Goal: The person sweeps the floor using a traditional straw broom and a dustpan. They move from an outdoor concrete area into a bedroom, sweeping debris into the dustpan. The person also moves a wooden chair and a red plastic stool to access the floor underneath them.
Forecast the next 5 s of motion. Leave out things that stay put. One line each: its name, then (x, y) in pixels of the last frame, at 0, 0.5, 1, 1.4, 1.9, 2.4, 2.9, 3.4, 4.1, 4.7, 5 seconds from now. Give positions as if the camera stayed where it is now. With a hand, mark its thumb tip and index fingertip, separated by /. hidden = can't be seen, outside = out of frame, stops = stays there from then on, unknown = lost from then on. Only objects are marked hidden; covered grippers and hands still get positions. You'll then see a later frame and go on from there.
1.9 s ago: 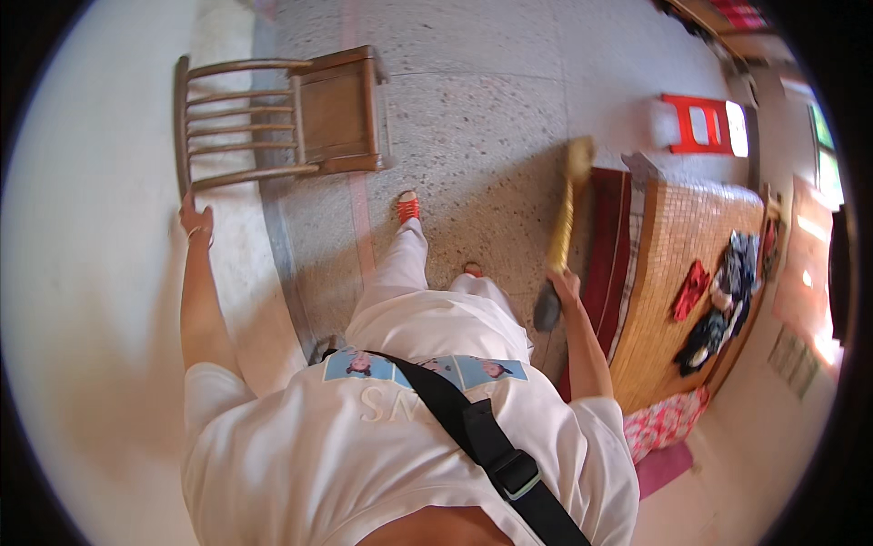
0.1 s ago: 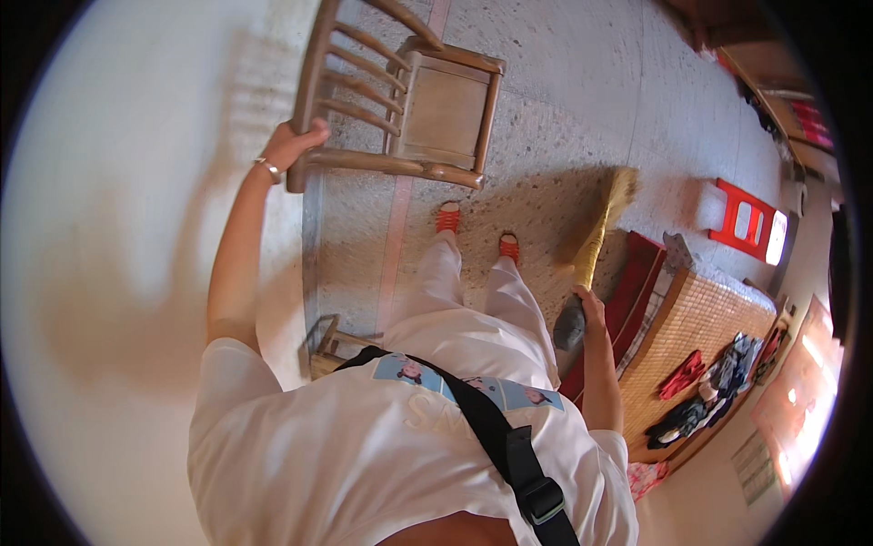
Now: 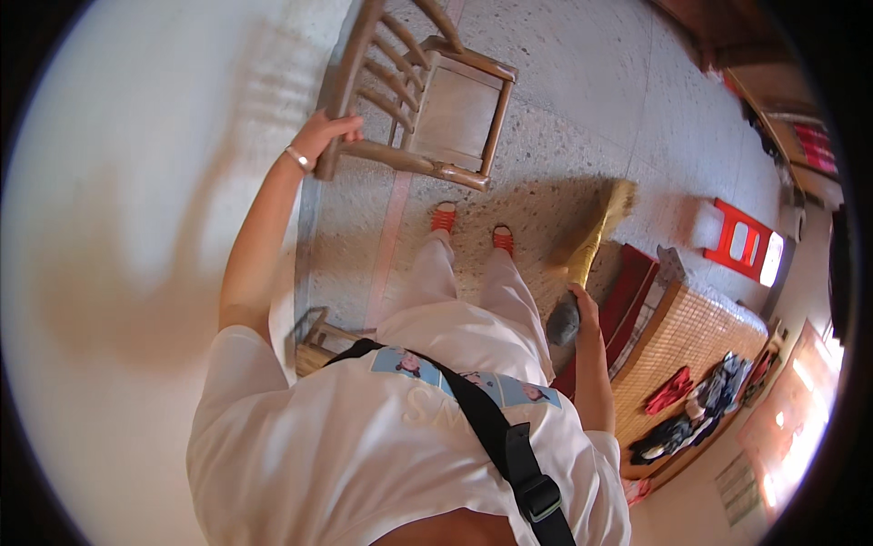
straw broom with yellow handle: (589, 250) (606, 263) (602, 260) (572, 243) (510, 211) (412, 228) (412, 162) (449, 183) (601, 269) (575, 157) (669, 201)
wooden slat-back chair: (420, 106) (442, 178) (412, 316) (374, 316) (344, 294) (338, 287) (336, 286) (331, 288) stops
left hand: (361, 119)/(359, 126) (425, 284)/(417, 283) (384, 414)/(379, 409) (314, 372)/(304, 367) (268, 320)/(254, 313) (263, 309)/(246, 304) (262, 305)/(244, 301) (273, 297)/(240, 299) (376, 286)/(375, 268) (410, 272)/(412, 257) (463, 231)/(472, 219)
right hand: (572, 285)/(569, 290) (594, 290)/(586, 294) (590, 275)/(584, 282) (544, 249)/(540, 255) (540, 286)/(545, 264) (487, 264)/(482, 232) (457, 226)/(463, 191) (512, 264)/(519, 225) (569, 309)/(569, 312) (560, 219)/(555, 217) (641, 254)/(636, 247)

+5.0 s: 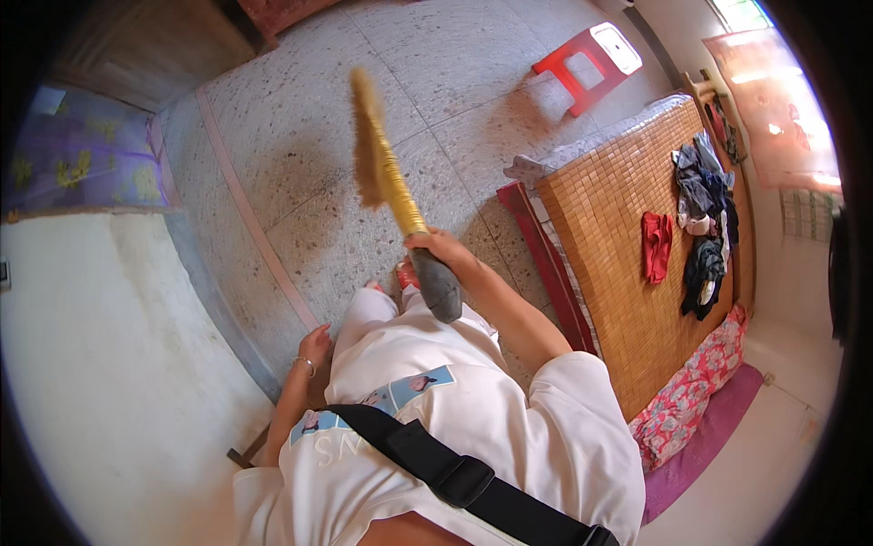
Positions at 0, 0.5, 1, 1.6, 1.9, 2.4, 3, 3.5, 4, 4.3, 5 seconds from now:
straw broom with yellow handle: (389, 177) (486, 149) (493, 121) (510, 91) (544, 105) (525, 51) (553, 13) outside (646, 11) (645, 14) (637, 12)
left hand: (327, 339)/(329, 324) (296, 250)/(301, 239) (279, 158)/(285, 150) (267, 177)/(274, 170) (310, 144)/(317, 137) (381, 90)/(389, 88) (430, 36)/(434, 39) outside outside outside outside
right hand: (408, 243)/(409, 238) (449, 150)/(451, 156) (467, 145)/(468, 151) (494, 122)/(496, 123) (512, 108)/(511, 115) (519, 87)/(526, 92) (547, 34)/(549, 40) outside/(623, 9) (630, 13)/(643, 29) (631, 14)/(643, 28) outside/(625, 19)

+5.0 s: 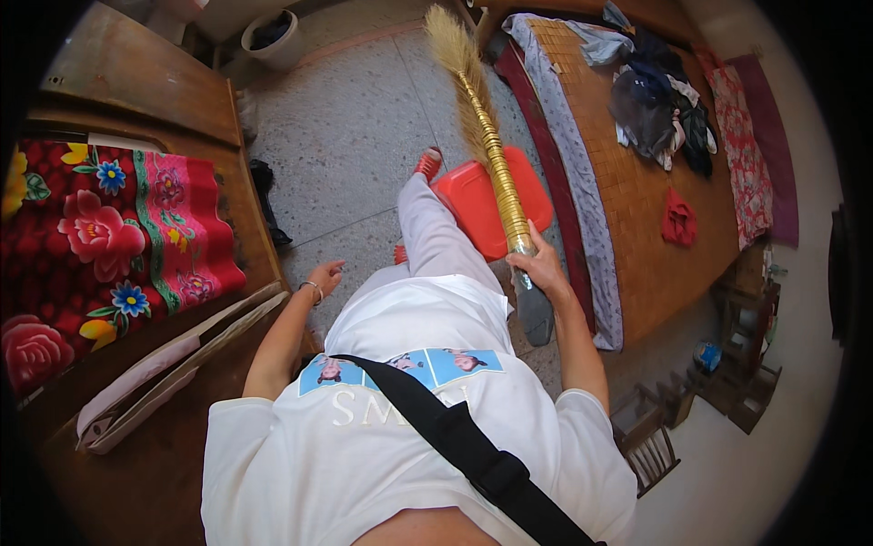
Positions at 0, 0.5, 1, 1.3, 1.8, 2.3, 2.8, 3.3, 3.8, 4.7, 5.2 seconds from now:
straw broom with yellow handle: (496, 167) (521, 206) (504, 209) (475, 186) (473, 160) (479, 99) (461, 42) (428, 8) outside outside outside
left hand: (340, 278)/(344, 264) (342, 273)/(350, 263) (344, 268)/(351, 259) (347, 267)/(356, 258) (331, 288)/(335, 274) (341, 244)/(344, 232) (374, 164)/(378, 155) (374, 107)/(378, 101) (317, 74)/(322, 73) (300, 32)/(303, 35) (299, 27)/(299, 29)
right hand: (509, 260)/(529, 225) (514, 298)/(539, 271) (486, 257)/(510, 240) (496, 262)/(507, 236) (459, 203)/(473, 195) (483, 150)/(499, 137) (487, 82)/(495, 76) (450, 29)/(450, 31) (412, 14)/(420, 13) outside outside

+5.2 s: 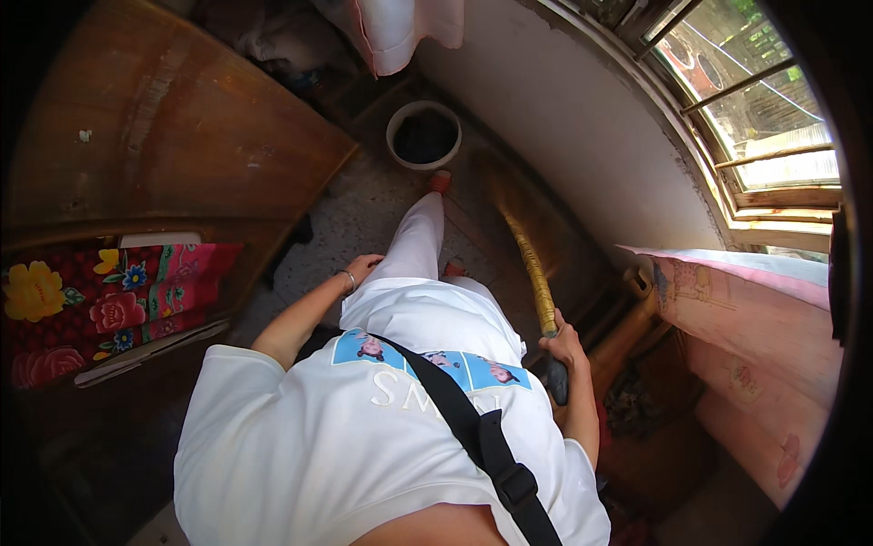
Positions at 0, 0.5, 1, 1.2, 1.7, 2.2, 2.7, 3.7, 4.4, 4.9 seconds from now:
straw broom with yellow handle: (531, 259) (505, 240) (506, 253) (472, 283) (426, 280) (385, 341) (486, 324) (324, 407) (312, 332) (254, 385)
left hand: (379, 267)/(385, 258) (371, 315)/(378, 304) (382, 366)/(386, 354) (384, 396)/(385, 384) (394, 437)/(392, 425) (403, 472)/(406, 460) (415, 449)/(414, 435) (352, 483)/(354, 475) (301, 468)/(302, 462) (262, 461)/(262, 454)
right hand: (543, 343)/(559, 311) (513, 300)/(527, 272) (544, 318)/(546, 285) (504, 344)/(503, 324) (462, 323)/(459, 303) (454, 360)/(435, 333) (516, 385)/(520, 367) (373, 449)/(370, 425) (334, 372)/(340, 363) (278, 423)/(277, 402)

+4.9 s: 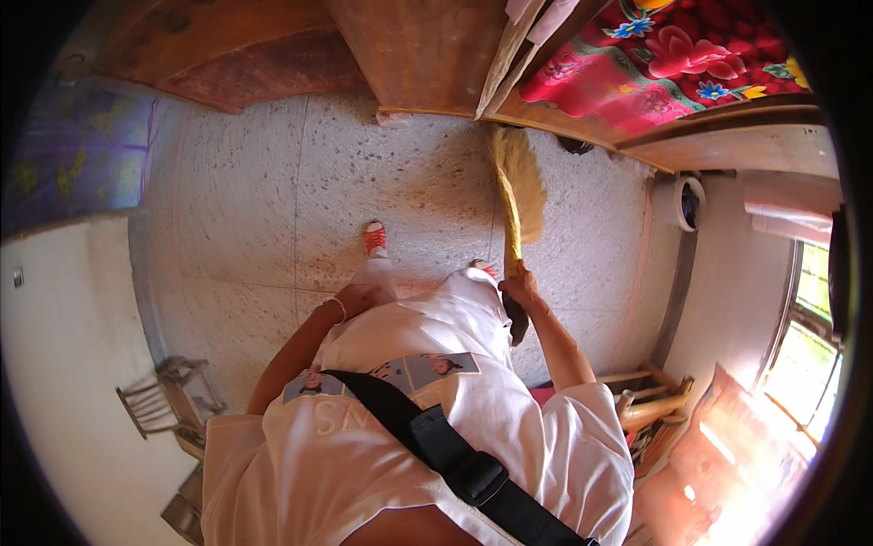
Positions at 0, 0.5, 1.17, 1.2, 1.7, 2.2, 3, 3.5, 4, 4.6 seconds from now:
straw broom with yellow handle: (511, 218) (456, 235) (525, 346) (526, 348) (434, 291) (351, 253) (371, 277) (346, 269) (271, 272) (218, 271)
left hand: (375, 302)/(378, 291) (324, 286)/(331, 278) (317, 285)/(325, 278) (314, 285)/(322, 279) (270, 278)/(280, 272) (242, 272)/(251, 268) (246, 299)/(254, 295) (238, 331)/(245, 327) (229, 347)/(233, 341) (199, 353)/(204, 349)
right hand: (501, 285)/(519, 262) (474, 327)/(483, 293) (479, 380)/(491, 374) (481, 377)/(491, 372) (390, 334)/(404, 326) (328, 339)/(347, 316) (372, 369)/(400, 336) (332, 316)/(343, 306) (285, 330)/(293, 312) (217, 305)/(222, 302)

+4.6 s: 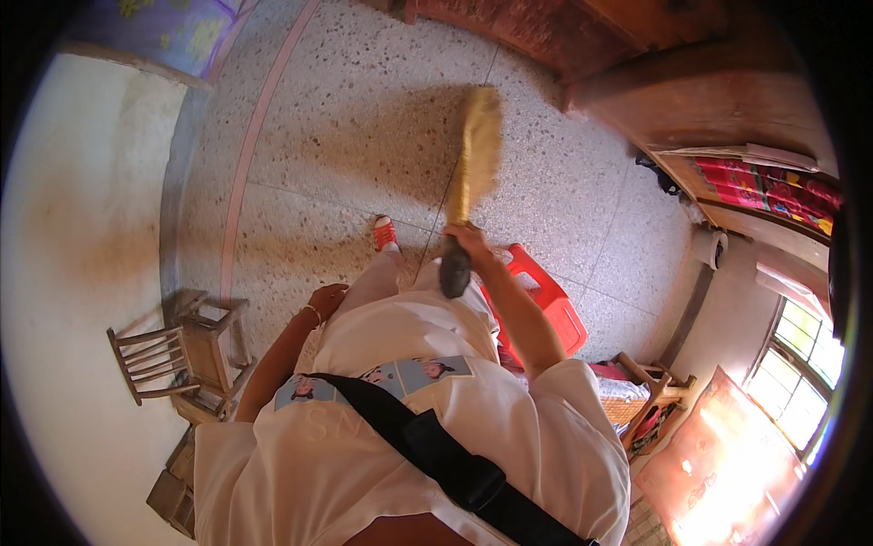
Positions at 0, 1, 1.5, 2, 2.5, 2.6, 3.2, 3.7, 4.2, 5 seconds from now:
straw broom with yellow handle: (465, 184) (509, 99) (411, 88) (428, 163) (304, 123) (302, 110) (364, 253) (234, 135) (228, 78) (280, 54)
left hand: (344, 293)/(346, 287) (324, 243)/(329, 236) (280, 226)/(285, 218) (234, 228)/(241, 226) (227, 236)/(234, 235) (226, 235)/(234, 232) (209, 232)/(218, 227) (161, 225)/(168, 221) (163, 201)/(171, 197) (183, 101)/(191, 96)
right hand: (445, 227)/(446, 225) (476, 122)/(478, 125) (416, 148)/(430, 121) (401, 225)/(412, 221) (281, 166)/(294, 159) (284, 165)/(296, 156) (328, 282)/(331, 285) (204, 148)/(205, 154) (215, 108)/(214, 119) (259, 105)/(289, 87)

